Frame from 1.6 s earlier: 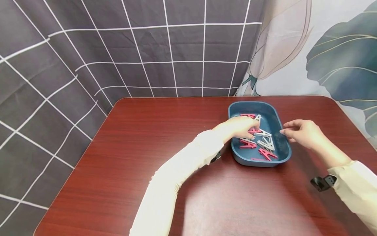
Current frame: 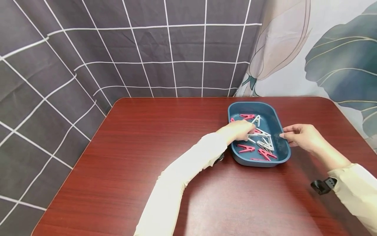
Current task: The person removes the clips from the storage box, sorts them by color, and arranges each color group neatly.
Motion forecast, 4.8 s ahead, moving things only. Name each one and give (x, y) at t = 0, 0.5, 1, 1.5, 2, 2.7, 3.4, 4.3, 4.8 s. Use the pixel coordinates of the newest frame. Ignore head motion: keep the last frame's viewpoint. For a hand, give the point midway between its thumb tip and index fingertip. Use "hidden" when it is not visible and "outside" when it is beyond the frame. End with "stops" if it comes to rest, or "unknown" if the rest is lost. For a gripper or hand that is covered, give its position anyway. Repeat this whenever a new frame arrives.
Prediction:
white clothes clip: (251, 138) (250, 125) (242, 115) (224, 111) (216, 120) (212, 126) stops
left hand: (252, 137) (253, 129) (242, 116) (226, 112) (218, 121) (214, 128) (224, 111) (265, 136) (263, 145)

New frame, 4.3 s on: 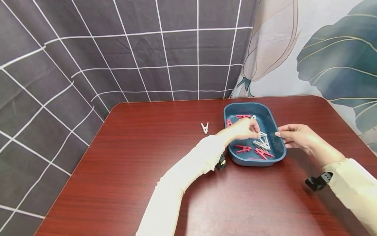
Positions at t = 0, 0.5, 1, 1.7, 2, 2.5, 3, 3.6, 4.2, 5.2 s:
white clothes clip: (262, 146) (262, 146) (264, 146) (264, 142) (266, 135) (254, 124) (237, 119) (212, 121) (199, 125) (198, 128)
left hand: (261, 135) (260, 144) (262, 146) (264, 142) (265, 135) (256, 123) (239, 115) (214, 117) (202, 121) (200, 124)

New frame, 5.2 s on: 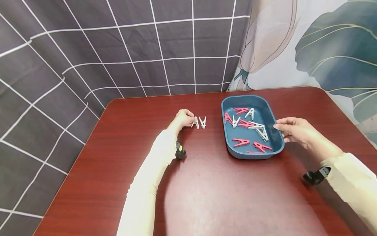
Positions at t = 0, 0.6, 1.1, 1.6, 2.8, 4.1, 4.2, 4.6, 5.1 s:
left hand: (197, 119) (196, 118) (201, 103) (230, 104) (271, 134) (267, 140) (267, 139) (265, 132) (262, 132)

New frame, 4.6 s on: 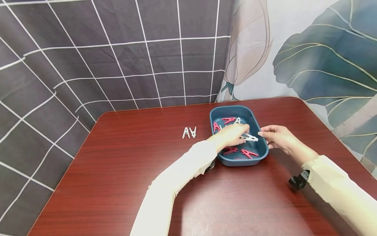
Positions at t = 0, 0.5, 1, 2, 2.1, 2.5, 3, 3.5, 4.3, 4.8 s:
white clothes clip: (250, 138) (248, 136) (243, 134) (225, 127) (222, 127) (214, 128) (202, 130) (193, 134) (190, 137) (181, 133)
left hand: (250, 138) (247, 137) (243, 134) (224, 126) (221, 126) (213, 129) (201, 130) (192, 132) (191, 133) (182, 129)

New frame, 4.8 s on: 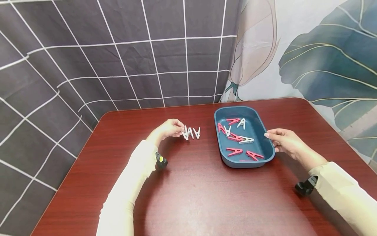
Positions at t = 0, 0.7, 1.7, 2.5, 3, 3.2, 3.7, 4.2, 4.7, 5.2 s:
left hand: (186, 130) (185, 128) (186, 115) (218, 115) (232, 123) (239, 129) (250, 139) (249, 143) (249, 143) (253, 139)

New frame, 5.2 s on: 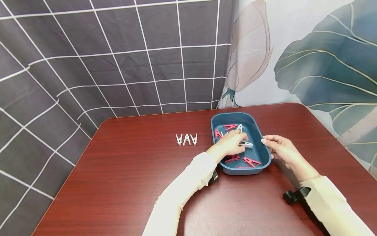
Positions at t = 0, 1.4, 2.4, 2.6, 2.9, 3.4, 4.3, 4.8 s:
white clothes clip: (246, 144) (230, 127) (200, 121) (195, 122) (185, 121) (174, 124) (167, 129) (167, 134)
left hand: (249, 144) (235, 126) (205, 117) (200, 117) (190, 117) (178, 120) (172, 127) (170, 133)

